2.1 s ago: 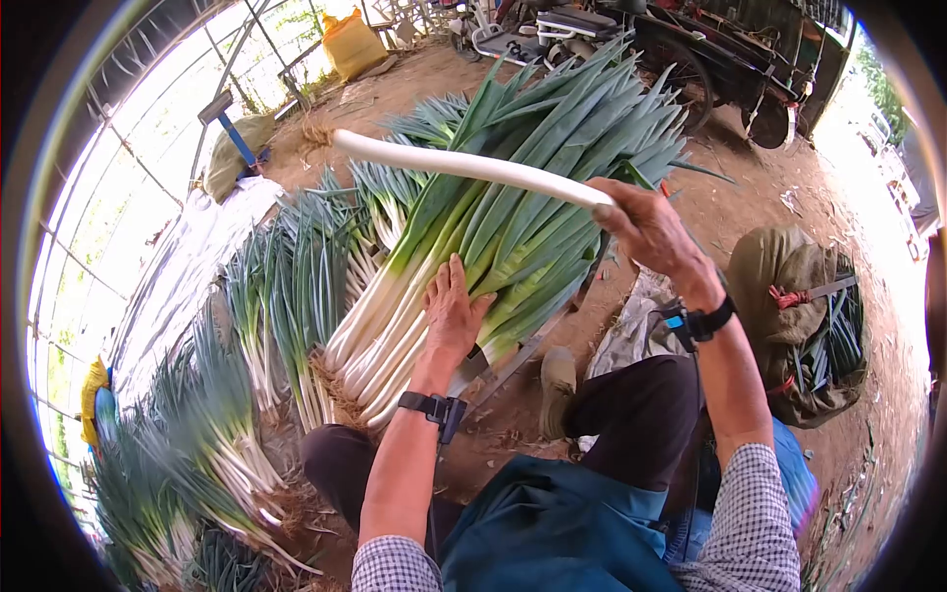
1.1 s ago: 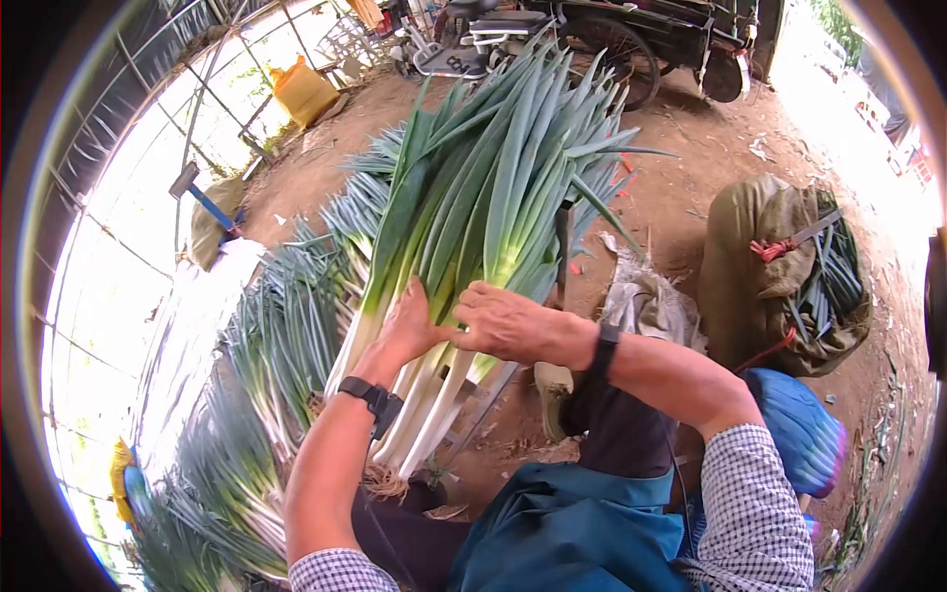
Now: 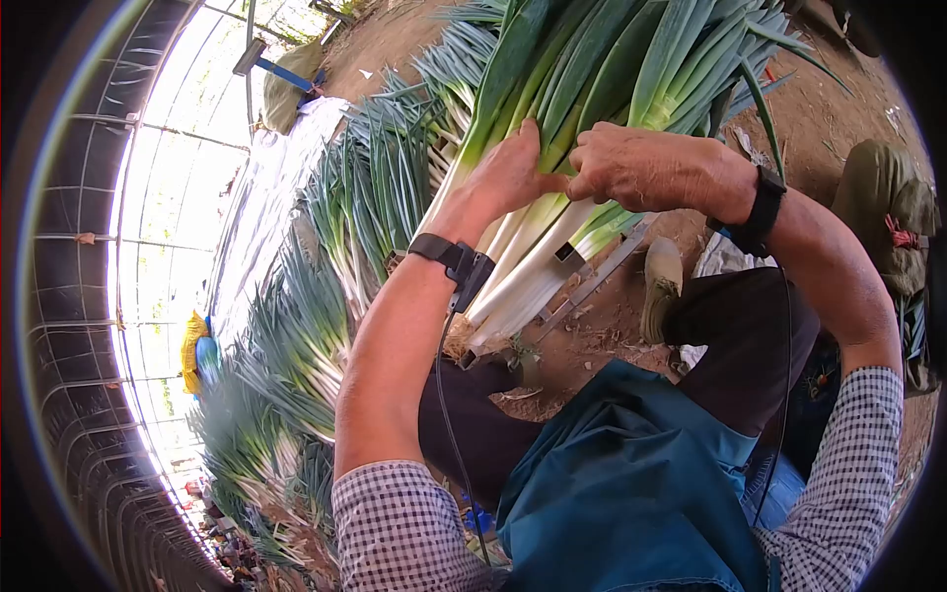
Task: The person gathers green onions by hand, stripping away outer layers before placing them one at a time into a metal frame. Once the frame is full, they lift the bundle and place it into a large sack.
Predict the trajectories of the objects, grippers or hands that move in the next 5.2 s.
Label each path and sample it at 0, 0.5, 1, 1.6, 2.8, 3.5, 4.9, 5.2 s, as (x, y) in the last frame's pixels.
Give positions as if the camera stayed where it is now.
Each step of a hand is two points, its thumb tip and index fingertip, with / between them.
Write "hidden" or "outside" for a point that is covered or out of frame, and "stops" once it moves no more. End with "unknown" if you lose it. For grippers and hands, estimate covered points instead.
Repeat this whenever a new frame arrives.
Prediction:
single peeled green onion: (621, 160) (593, 167) (586, 168) (607, 162) (590, 164) (590, 164) (558, 176) (558, 172)
left hand: (564, 187)/(528, 136) (556, 179)/(531, 129) (545, 177)/(526, 130) (573, 194)/(525, 132) (595, 209)/(527, 144) (596, 208)/(528, 145) (452, 314)/(453, 315) (458, 326)/(458, 324)
right hand: (604, 195)/(595, 198) (574, 198)/(565, 201) (569, 213)/(563, 214) (598, 202)/(584, 195) (767, 53)/(768, 42) (689, 33)/(677, 6) (533, 149)/(542, 138) (531, 149)/(544, 135)

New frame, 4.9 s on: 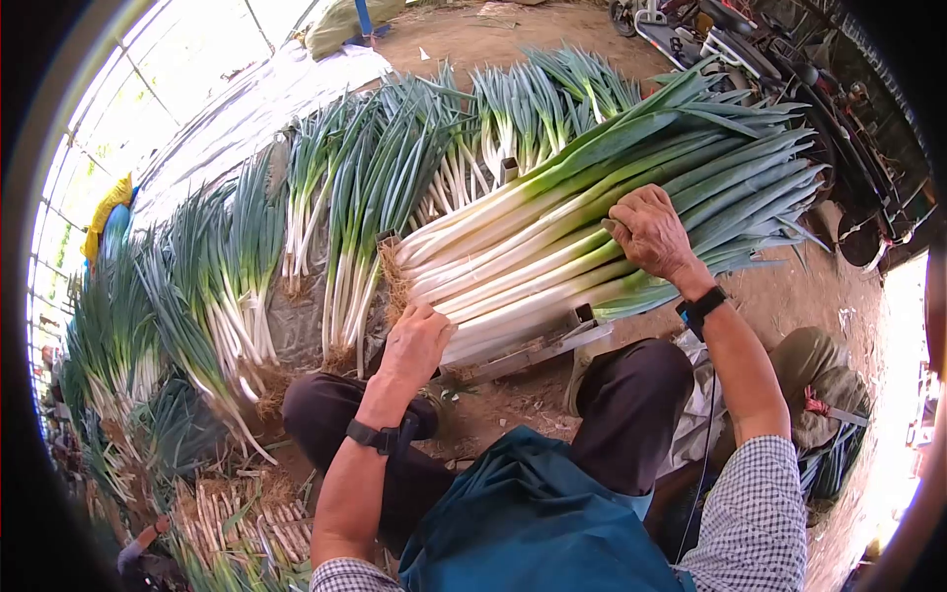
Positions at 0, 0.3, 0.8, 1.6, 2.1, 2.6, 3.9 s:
left hand: (448, 324)/(445, 325) (449, 338)/(447, 336) (436, 323)/(432, 315) (447, 289)/(446, 287) (232, 308)/(235, 303) (361, 350)/(359, 349) (365, 356)/(355, 341)
right hand: (610, 224)/(620, 220) (607, 223)/(618, 217) (620, 231)/(623, 216) (624, 235)/(625, 220) (622, 231)/(617, 215) (621, 229)/(613, 214) (631, 227)/(625, 216)

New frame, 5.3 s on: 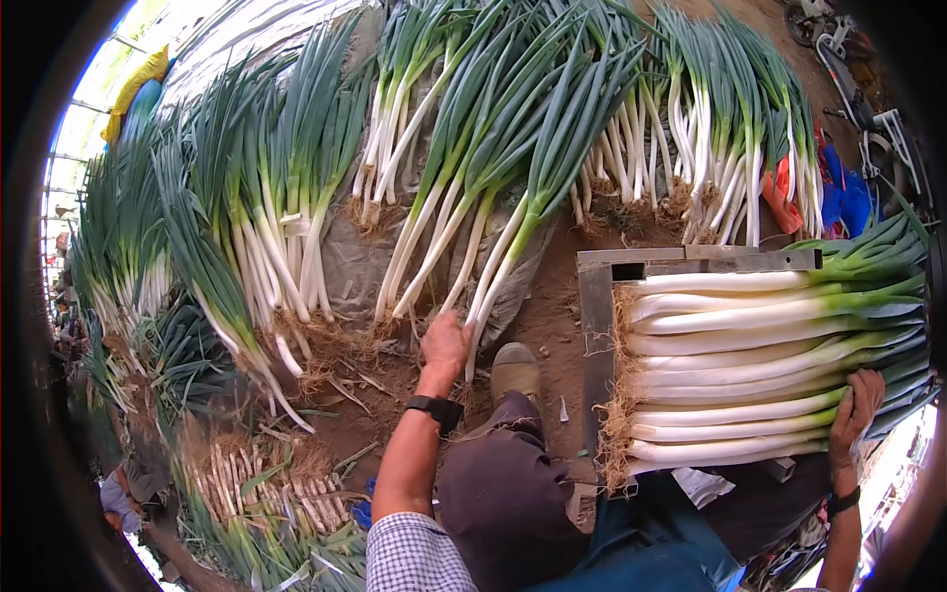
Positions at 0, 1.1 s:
small bunch of green onions: (528, 212) (530, 181)
left hand: (464, 319)/(451, 322) (448, 313)/(441, 298)

